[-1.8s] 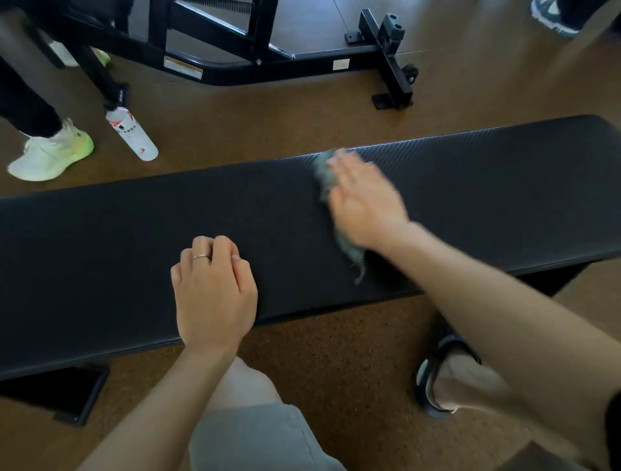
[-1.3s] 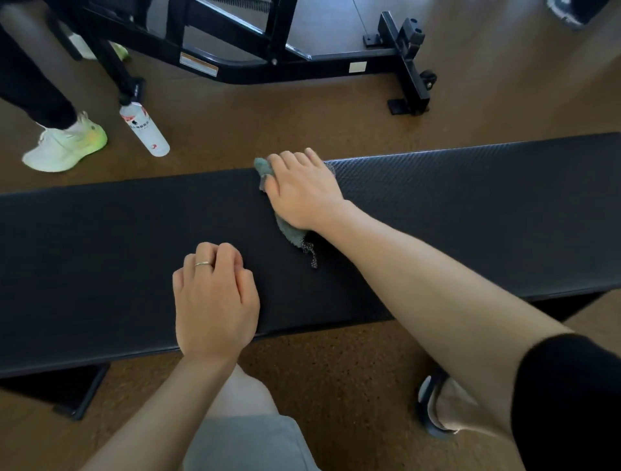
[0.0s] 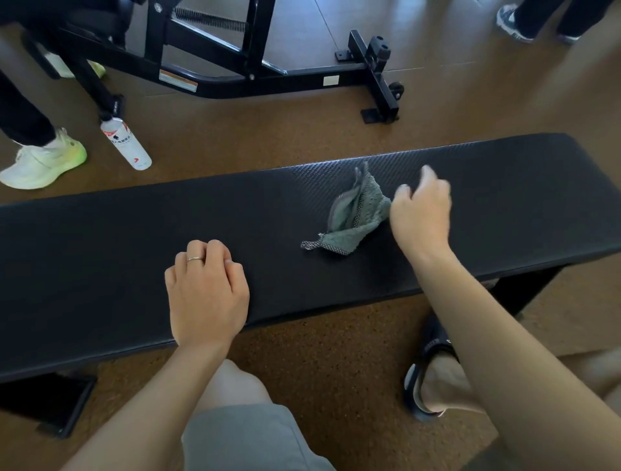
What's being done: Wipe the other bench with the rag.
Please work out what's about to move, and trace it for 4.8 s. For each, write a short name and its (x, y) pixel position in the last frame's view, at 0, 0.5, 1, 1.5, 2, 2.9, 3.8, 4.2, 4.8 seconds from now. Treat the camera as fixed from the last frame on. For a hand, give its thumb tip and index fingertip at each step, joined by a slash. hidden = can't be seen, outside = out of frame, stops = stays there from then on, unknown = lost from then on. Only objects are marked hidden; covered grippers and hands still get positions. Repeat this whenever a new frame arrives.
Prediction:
gray-green cleaning rag: (355, 215) (322, 217) (350, 233) (392, 249) (442, 240) (279, 185) (404, 179) (344, 220) (283, 227)
left hand: (225, 262)/(225, 267) (224, 261)/(226, 268) (224, 260)/(225, 266) (222, 261)/(224, 266) (222, 262)/(224, 267) (217, 258)/(224, 266) (218, 256)/(224, 265) (214, 259)/(223, 269) (195, 266)/(203, 269)
right hand: (399, 189)/(406, 181) (289, 243)/(288, 211) (322, 261)/(319, 229) (359, 265)/(367, 233) (406, 246)/(414, 222) (266, 198)/(251, 181) (384, 199)/(378, 174) (348, 260)/(323, 235) (280, 264)/(259, 240)

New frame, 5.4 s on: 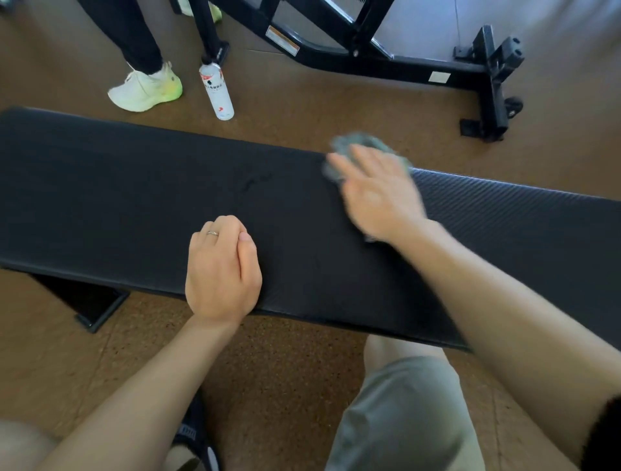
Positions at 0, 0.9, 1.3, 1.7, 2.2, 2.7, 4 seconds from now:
gray-green cleaning rag: (362, 167) (317, 220) (290, 228) (364, 264) (412, 270) (360, 261) (248, 217)
left hand: (233, 232)/(240, 248) (240, 233)/(246, 249) (235, 232)/(242, 247) (199, 217)/(205, 235) (197, 221)/(203, 240) (191, 221)/(202, 241) (192, 222)/(200, 244)
right hand: (351, 183)/(341, 165) (314, 245)/(313, 200) (279, 239)/(285, 202) (352, 275)/(373, 238) (402, 278)/(422, 247) (355, 268)/(365, 233) (245, 223)/(251, 187)

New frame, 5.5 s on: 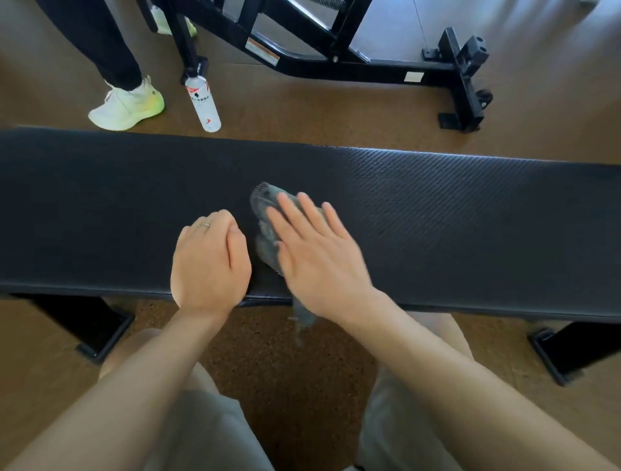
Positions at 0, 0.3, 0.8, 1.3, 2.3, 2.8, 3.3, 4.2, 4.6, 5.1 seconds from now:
gray-green cleaning rag: (281, 233) (406, 243) (353, 278) (223, 267) (175, 217) (182, 161) (364, 165) (177, 191) (253, 202) (308, 212)
left hand: (224, 224)/(230, 246) (224, 223)/(234, 243) (147, 212)/(159, 233) (148, 211)/(152, 234) (140, 218)/(148, 241) (142, 219)/(148, 242) (145, 218)/(151, 240) (146, 220)/(151, 243) stops
right hand: (284, 242)/(280, 208) (396, 259)/(404, 224) (384, 301)/(348, 269) (241, 297)/(227, 250) (175, 241)/(171, 208) (169, 161)/(178, 139) (362, 147)/(375, 157) (171, 220)/(169, 187) (244, 224)/(259, 187) (293, 235)/(314, 200)

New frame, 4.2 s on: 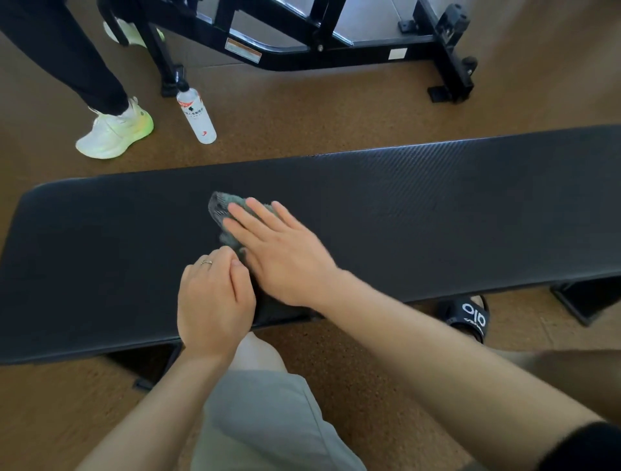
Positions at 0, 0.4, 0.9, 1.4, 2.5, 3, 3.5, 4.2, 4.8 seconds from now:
gray-green cleaning rag: (243, 223) (318, 220) (373, 221) (426, 233) (335, 242) (391, 175) (333, 264) (259, 217) (182, 206)
left hand: (226, 259)/(234, 280) (225, 261)/(234, 280) (228, 260)/(237, 281) (227, 259)/(235, 282) (226, 261)/(236, 285) (225, 263)/(233, 284) (225, 263)/(231, 283) (132, 283)/(149, 296) (125, 287)/(145, 299)
right hand: (246, 254)/(232, 220) (316, 244)/(318, 204) (366, 246)/(373, 207) (410, 249)/(415, 220) (329, 263)/(318, 240) (380, 187)/(362, 164) (345, 295)/(307, 280) (259, 233)/(229, 219) (173, 222)/(147, 206)

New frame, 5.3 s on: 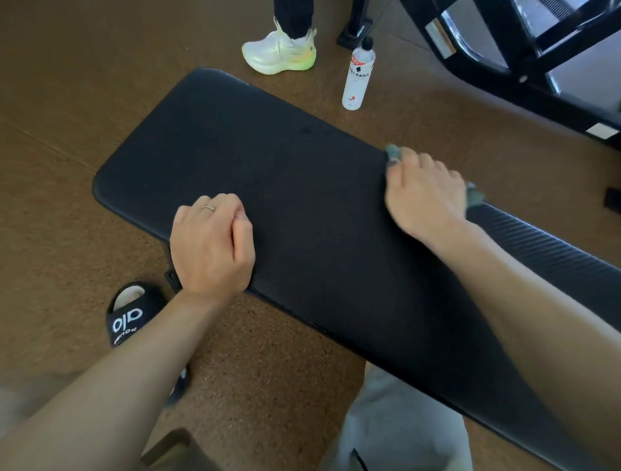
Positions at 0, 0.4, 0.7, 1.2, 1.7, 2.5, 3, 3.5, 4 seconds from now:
gray-green cleaning rag: (427, 177) (377, 155) (431, 178) (342, 175) (280, 186) (226, 208) (251, 250) (252, 252) (196, 219)
left hand: (230, 210)/(236, 229) (231, 211)/(237, 230) (233, 212)/(238, 230) (232, 212)/(234, 230) (229, 210)/(234, 229) (126, 133)/(141, 120) (122, 130)/(140, 118) (112, 130)/(145, 123) (84, 157)/(131, 144)
right hand: (395, 158)/(402, 153) (363, 150)/(367, 132) (397, 164)/(405, 163) (335, 195)/(317, 162) (254, 214)/(239, 178) (188, 223)/(196, 185) (234, 280)/(209, 235) (233, 283)/(216, 237) (187, 258)/(152, 218)

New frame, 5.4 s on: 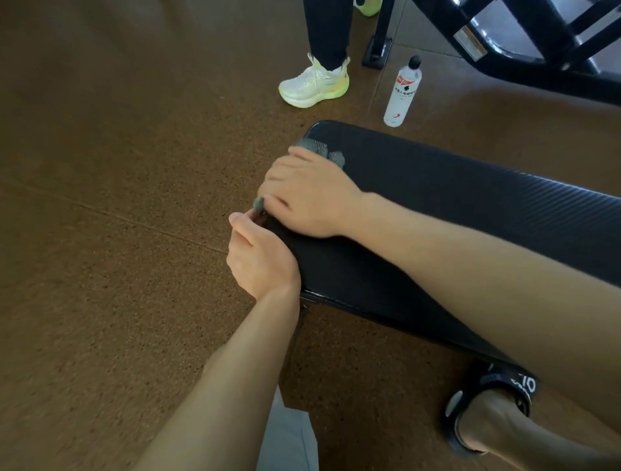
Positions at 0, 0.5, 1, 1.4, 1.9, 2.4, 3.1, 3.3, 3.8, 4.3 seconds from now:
gray-green cleaning rag: (306, 167) (464, 163) (339, 206) (392, 174) (445, 199) (572, 268) (388, 216) (387, 263) (376, 262) (382, 255)
left hand: (228, 220)/(260, 209) (233, 223)/(266, 211) (235, 226)/(266, 210) (235, 227)/(265, 210) (237, 227)/(265, 211) (237, 224)/(266, 210) (237, 226)/(266, 208) stops
right hand: (266, 192)/(273, 202) (449, 141)/(457, 169) (313, 231)/(316, 190) (361, 184)/(365, 150) (411, 207)/(416, 169) (542, 254)/(556, 222) (361, 231)/(364, 192) (375, 285)/(357, 243) (364, 293)/(341, 251) (372, 284)/(347, 245)

